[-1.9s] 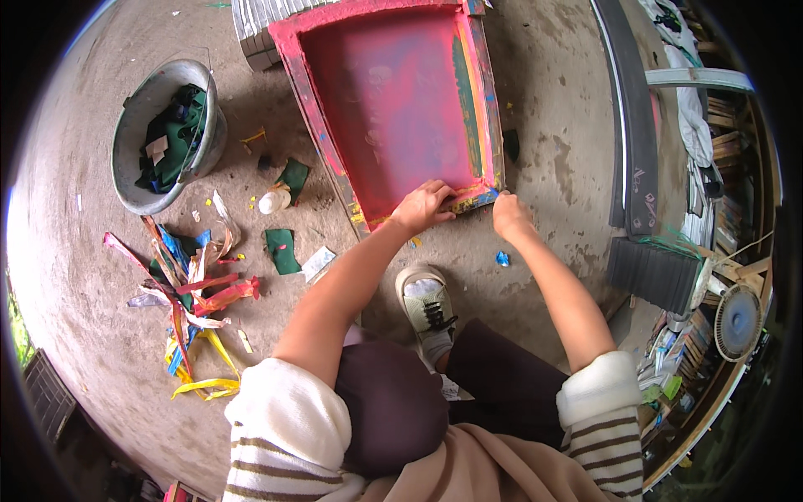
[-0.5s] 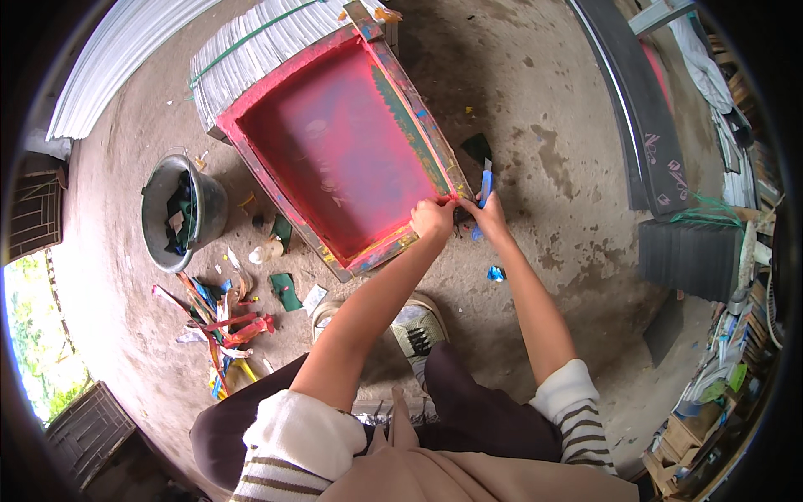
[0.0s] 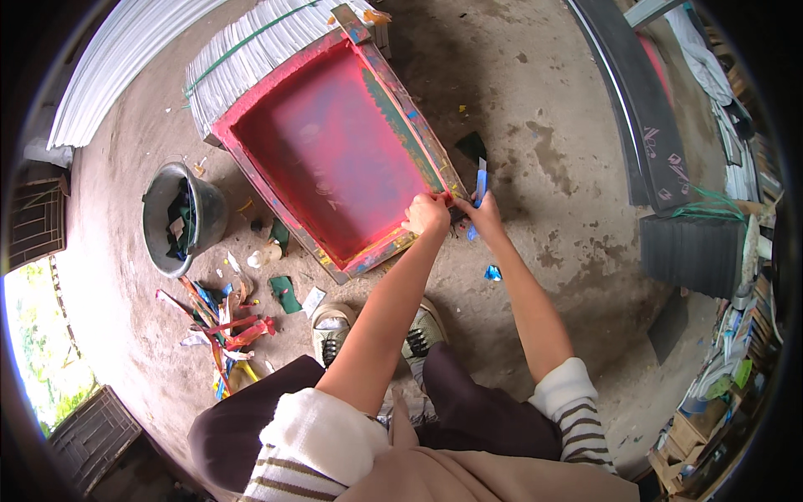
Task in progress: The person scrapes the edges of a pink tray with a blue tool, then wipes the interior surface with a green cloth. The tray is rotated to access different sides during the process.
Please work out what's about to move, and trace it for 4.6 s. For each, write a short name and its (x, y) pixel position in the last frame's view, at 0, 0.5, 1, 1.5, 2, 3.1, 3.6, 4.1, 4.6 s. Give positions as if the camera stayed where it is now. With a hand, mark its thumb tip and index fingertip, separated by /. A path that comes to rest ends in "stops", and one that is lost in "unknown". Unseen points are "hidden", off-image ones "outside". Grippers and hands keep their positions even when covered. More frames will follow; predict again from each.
blue utility knife: (481, 186) (483, 189) (500, 194) (488, 187) (490, 192) (484, 192) (487, 190) (489, 187) (494, 185)
left hand: (445, 195)/(441, 201) (437, 211)/(430, 206) (441, 202)/(440, 191) (444, 205)/(440, 198) (449, 203)/(445, 202) (431, 248)/(422, 240) (443, 202)/(443, 197) (442, 202)/(443, 197) (386, 215)/(383, 213)
right hand: (452, 197)/(474, 195) (453, 199)/(473, 198) (476, 200)/(487, 204) (458, 205)/(479, 198) (463, 203)/(482, 201) (457, 201)/(474, 202) (465, 200)/(477, 203) stops

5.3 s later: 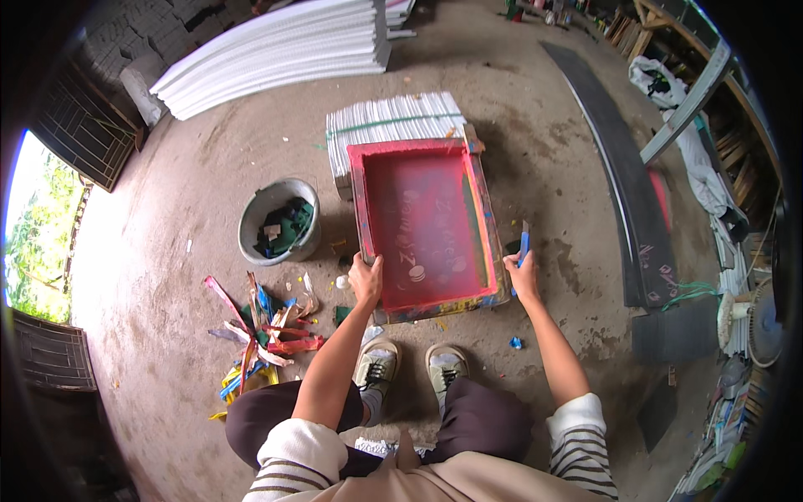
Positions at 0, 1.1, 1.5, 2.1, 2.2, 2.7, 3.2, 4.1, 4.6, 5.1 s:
pink screen-printing frame (tray): (424, 227) (454, 241) (477, 121) (438, 206) (426, 222) (424, 226) (411, 235) (416, 233) stops
blue utility knife: (524, 247) (569, 156) (610, 57) (524, 249) (508, 254) (524, 243) (465, 207) (402, 301) stops
left hand: (381, 256)/(362, 252) (415, 184)/(427, 132) (422, 208)/(395, 219) (383, 240)/(366, 225) (379, 251)/(362, 239) (382, 259)/(363, 236) (342, 287)/(340, 267) (373, 307)/(367, 278) stops
right hand: (502, 256)/(516, 254) (525, 202)/(560, 156) (547, 106)/(594, 80) (506, 233)/(523, 239) (491, 243)/(505, 249) (523, 229)/(518, 239) (460, 216)/(471, 214) (410, 304)/(412, 299) (412, 307)/(407, 298) (396, 301)/(408, 307)

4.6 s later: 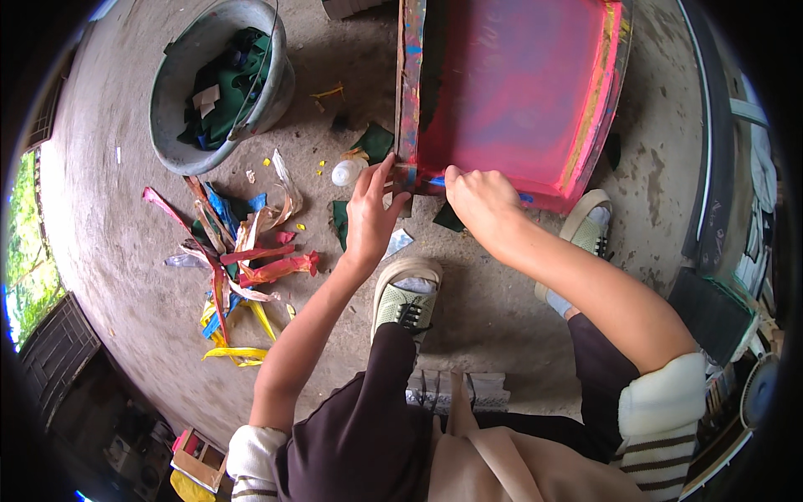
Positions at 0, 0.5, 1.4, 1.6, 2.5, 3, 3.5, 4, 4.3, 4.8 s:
blue utility knife: (452, 183) (454, 182) (446, 185) (446, 184) (438, 181) (443, 183) (441, 184) (458, 186) (492, 162) (502, 161)
left hand: (403, 197)/(393, 154) (405, 189)/(396, 148) (406, 194)/(395, 155) (406, 194)/(395, 154) (401, 191)/(392, 152) (403, 192)/(393, 150) (406, 193)/(394, 152) (405, 195)/(395, 150) (413, 181)/(424, 161) (407, 167)/(406, 154)
right hand: (473, 200)/(465, 184) (446, 187)/(461, 193) (448, 197)/(456, 199) (442, 192)/(454, 200) (449, 197)/(452, 195) (440, 188)/(453, 195) (456, 213)/(451, 204) (452, 191)/(466, 207) (484, 165)/(490, 181) (496, 163)/(495, 182)

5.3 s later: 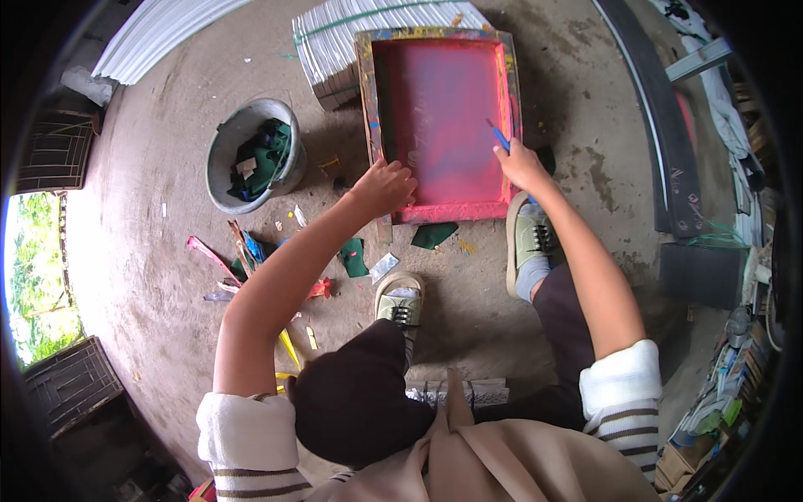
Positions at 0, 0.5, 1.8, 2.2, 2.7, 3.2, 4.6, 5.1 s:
blue utility knife: (503, 141) (612, 137) (517, 227) (518, 221) stops
left hand: (407, 201)/(403, 191) (408, 216)/(406, 201) (480, 223)/(475, 201) stops
right hand: (494, 145)/(508, 149) (612, 157)/(615, 145) (509, 230)/(525, 230) (509, 225)/(527, 225) (515, 221)/(521, 231) (508, 222)/(508, 240) (524, 227)/(521, 222) (509, 227)/(514, 223)

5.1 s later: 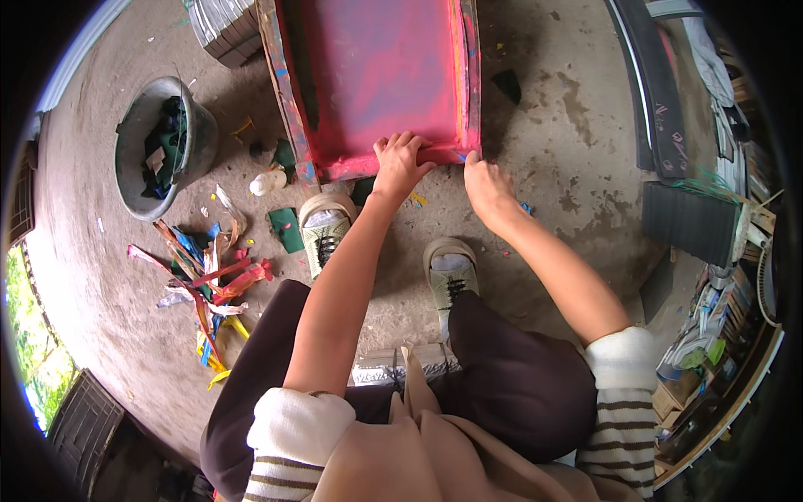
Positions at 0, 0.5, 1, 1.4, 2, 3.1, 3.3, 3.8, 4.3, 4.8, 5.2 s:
blue utility knife: (477, 164) (478, 164) (478, 160) (480, 158) (474, 162) (509, 181) (511, 178) (516, 180) (512, 180) (510, 160) (417, 140)
left hand: (431, 166)/(426, 145) (431, 167)/(424, 146) (433, 168)/(424, 145) (433, 165)/(415, 133) (432, 164)/(416, 134) (448, 166)/(446, 160) (430, 153)/(426, 146) (378, 154)/(382, 152) (367, 158)/(382, 149) (370, 161)/(385, 147) (377, 170)/(371, 153)
right hand: (472, 171)/(477, 166) (479, 167)/(486, 167) (487, 165)/(486, 159) (482, 171)/(480, 161) (468, 164)/(472, 162) (505, 170)/(503, 187) (509, 168)/(506, 184) (512, 170)/(508, 185) (509, 171)/(505, 186) (504, 161)/(501, 158) (425, 139)/(414, 132)

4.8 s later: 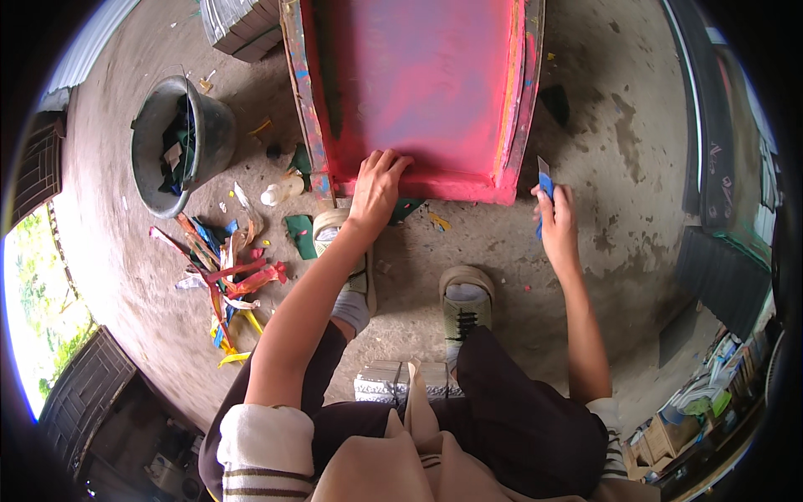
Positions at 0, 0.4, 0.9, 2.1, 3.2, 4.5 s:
blue utility knife: (546, 191) (444, 157) (445, 157) (532, 196) (528, 200) (523, 206)
left hand: (393, 175)/(410, 160) (399, 185)/(394, 166) (410, 194)/(393, 163) (471, 175)/(473, 169) (489, 189)/(477, 177) (487, 195)/(476, 180)
right hand: (539, 191)/(536, 187) (454, 157)/(442, 148) (452, 157)/(443, 148) (530, 199)/(538, 188) (524, 203)/(531, 193) (519, 208)/(527, 197)

